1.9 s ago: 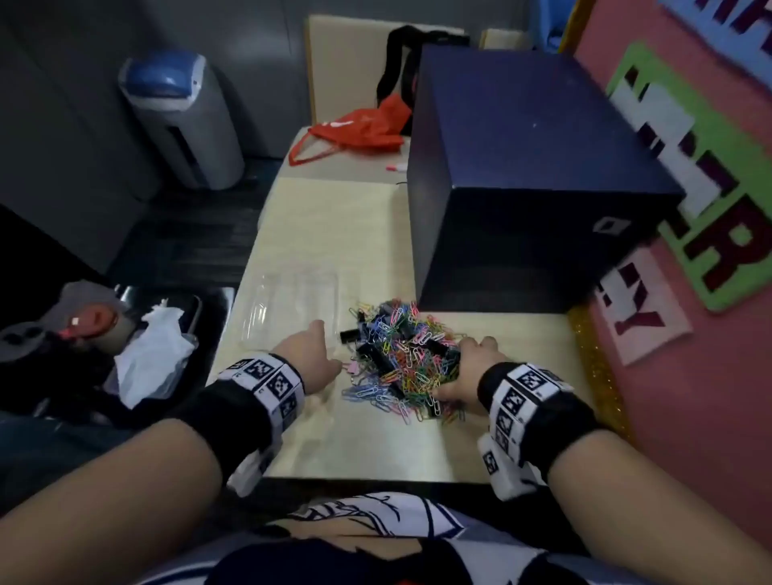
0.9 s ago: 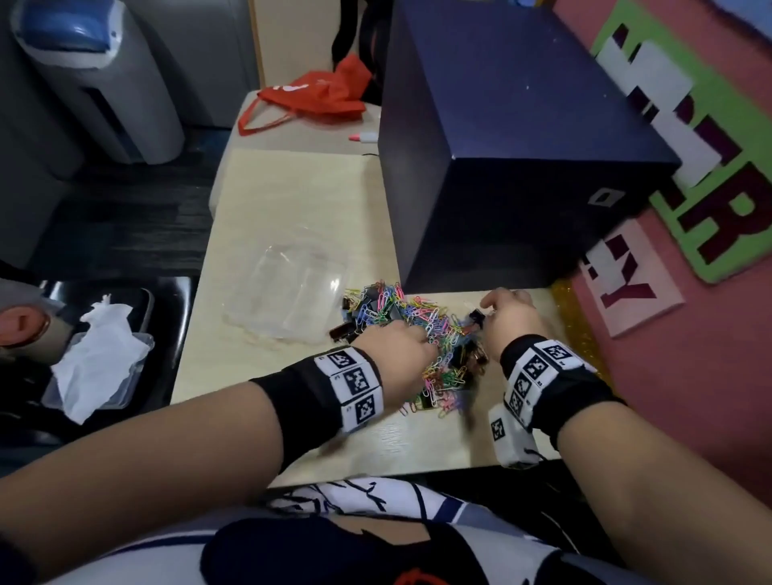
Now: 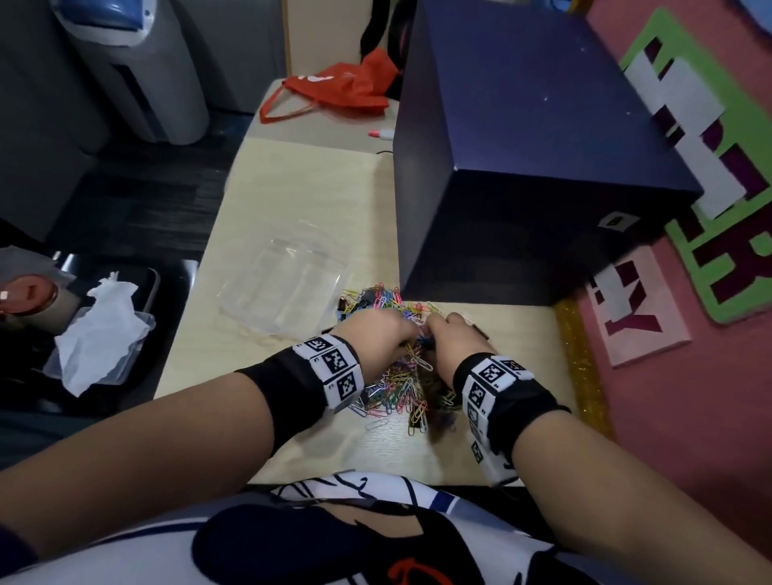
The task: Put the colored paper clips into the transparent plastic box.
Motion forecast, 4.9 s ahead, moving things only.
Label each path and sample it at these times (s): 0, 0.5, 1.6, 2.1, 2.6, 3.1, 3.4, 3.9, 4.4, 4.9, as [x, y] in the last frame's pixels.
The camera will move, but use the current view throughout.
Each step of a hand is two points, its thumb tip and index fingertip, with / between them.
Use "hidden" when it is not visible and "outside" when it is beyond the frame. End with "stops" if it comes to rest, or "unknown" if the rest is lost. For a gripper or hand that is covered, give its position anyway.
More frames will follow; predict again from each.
bunch of colored paper clips: [404, 338] [315, 275] [315, 292] stops
left hand: [407, 344]/[410, 336] [324, 268]/[325, 264] [297, 285]/[305, 281] [372, 317]/[388, 310] [402, 353]/[409, 340] [404, 362]/[416, 358] [410, 346]/[413, 345] [322, 280]/[323, 275] [293, 273]/[309, 274] [387, 360]/[402, 357]
right hand: [437, 354]/[429, 330] [441, 325]/[444, 326] [412, 326]/[422, 325] [438, 366]/[403, 312] [431, 371]/[434, 320] [453, 348]/[439, 335] [449, 338]/[452, 328] [369, 304]/[376, 297] [351, 269]/[350, 266] [473, 352]/[480, 350]

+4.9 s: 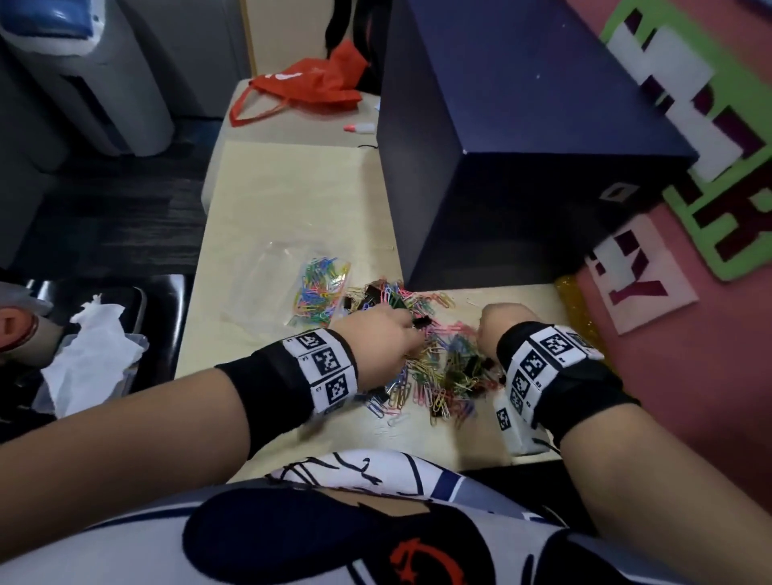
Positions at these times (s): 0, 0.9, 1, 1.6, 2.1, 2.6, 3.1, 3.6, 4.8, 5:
black binder clip: hidden [486, 315] [489, 311] [527, 301] [521, 298] [515, 295] stops
large black binder clip: hidden hidden hidden [492, 321] [503, 323] [552, 328] stops
small black binder clip: hidden hidden hidden hidden hidden hidden [485, 348] [492, 307] stops
left hand: [403, 352]/[416, 348] [451, 402]/[455, 375] [447, 407]/[454, 379] [426, 375]/[440, 360] [431, 358]/[440, 350] [441, 327]/[448, 315] [460, 316]/[463, 316] [478, 351]/[484, 351] [462, 373]/[469, 365] [466, 365]/[469, 351]
right hand: [484, 335]/[490, 332] [468, 318]/[478, 307] [473, 314]/[481, 305] [520, 304]/[529, 290] [507, 330]/[487, 314] [526, 300]/[535, 282] [488, 352]/[486, 335] [512, 344]/[516, 341] [501, 355]/[491, 343] [511, 335]/[499, 333]

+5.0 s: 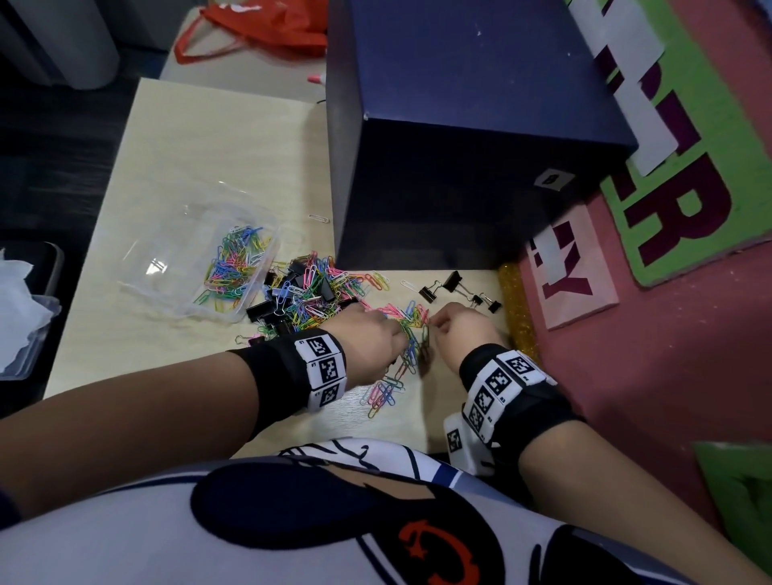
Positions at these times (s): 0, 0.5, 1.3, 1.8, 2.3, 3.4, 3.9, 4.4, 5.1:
left hand: [387, 354]/[395, 339] [403, 295]/[410, 271] [358, 370]/[369, 324] [341, 338]/[354, 318] [353, 328]/[351, 304] [208, 256]/[215, 242] [255, 295]/[236, 288] [316, 370]/[333, 335] [318, 328]/[328, 321]
right hand: [440, 325]/[431, 320] [425, 304]/[423, 306] [413, 342]/[407, 314] [359, 377]/[373, 319] [381, 329]/[388, 310] [236, 238]/[249, 222] [324, 276]/[307, 285] [377, 370]/[408, 326] [372, 342]/[360, 319]

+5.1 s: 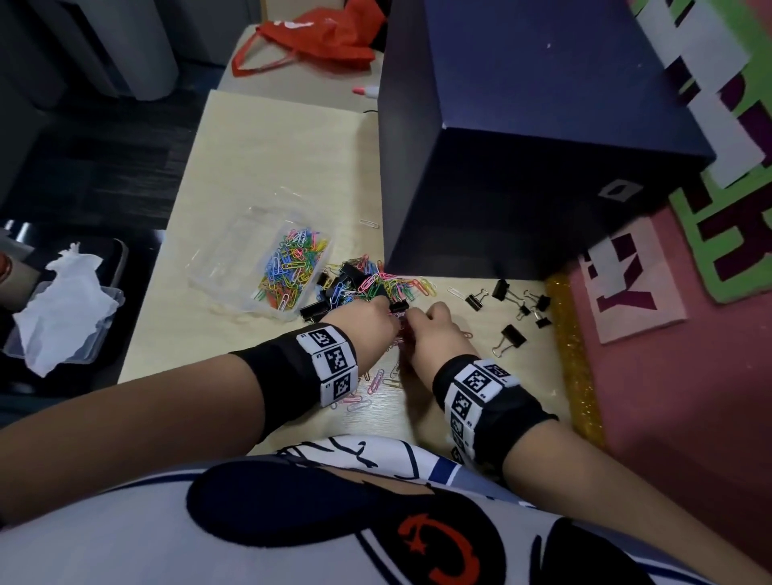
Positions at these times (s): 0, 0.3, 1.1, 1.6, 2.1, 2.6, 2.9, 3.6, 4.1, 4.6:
left hand: [369, 330]/[378, 324] [374, 326]/[379, 326] [342, 294]/[340, 284] [282, 262]/[281, 256] [267, 262]/[277, 259] [335, 375]/[339, 358] [337, 390]/[349, 364] [332, 361]/[328, 329] [368, 330]/[359, 318] [382, 320]/[374, 299]
right hand: [420, 346]/[408, 323] [428, 331]/[413, 321] [384, 334]/[383, 314] [372, 296]/[384, 297] [308, 237]/[319, 220] [388, 327]/[380, 329] [377, 378]/[355, 330] [346, 392]/[344, 363] [406, 345]/[399, 343] [392, 357]/[388, 339]

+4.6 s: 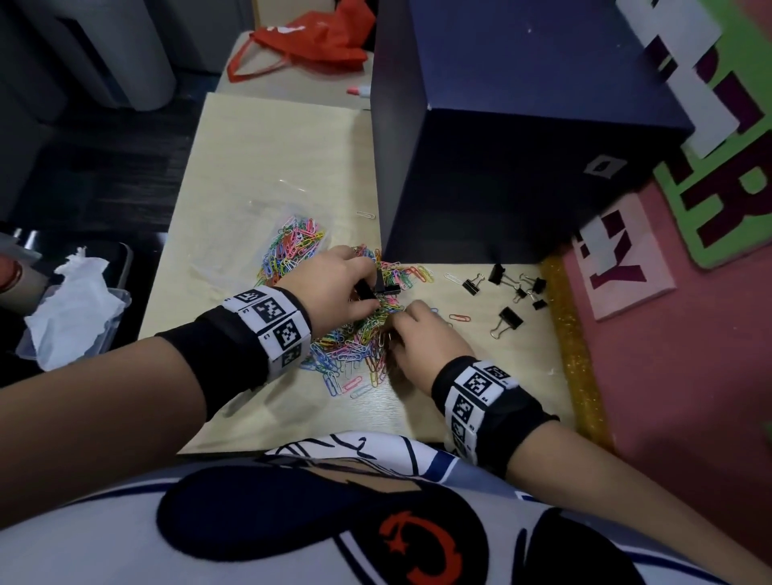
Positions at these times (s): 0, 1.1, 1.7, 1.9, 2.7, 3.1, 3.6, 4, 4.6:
black binder clip: hidden hidden hidden [388, 281] [470, 277] stops
left hand: [380, 303]/[371, 284] [391, 273]/[374, 291] [408, 270]/[391, 267] [394, 275]/[382, 268] [408, 309]/[416, 297] [328, 370]/[337, 336] [320, 343]/[330, 329] [332, 343]/[332, 327] [310, 272]/[297, 255]
right hand: [392, 341]/[387, 324] [458, 293]/[460, 287] [428, 317]/[411, 311] [444, 293]/[443, 263] [439, 386]/[450, 332] [402, 344]/[409, 309] [363, 339]/[376, 309] [390, 328]/[387, 315] [356, 279]/[355, 275]

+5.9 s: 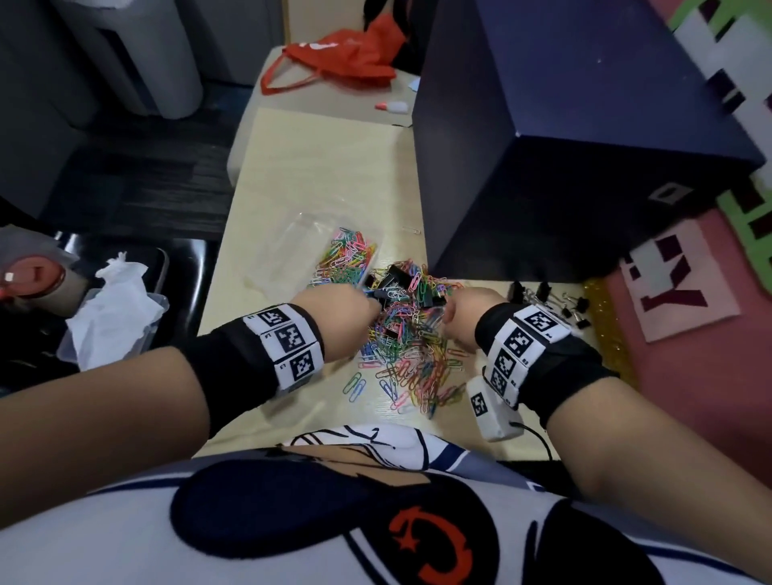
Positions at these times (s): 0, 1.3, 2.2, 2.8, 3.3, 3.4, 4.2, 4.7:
left hand: [358, 319]/[360, 317] [376, 364]/[380, 338] [370, 293]/[373, 282] [321, 265]/[334, 254] [348, 293]/[346, 275] [355, 293]/[355, 275] [388, 338]/[390, 332] [387, 347]/[388, 335]
right hand: [443, 323]/[450, 320] [407, 367]/[412, 323] [438, 287]/[438, 287] [366, 232]/[357, 229] [425, 285]/[417, 295] [440, 294]/[438, 304] [457, 307]/[442, 290] [441, 328]/[436, 307]

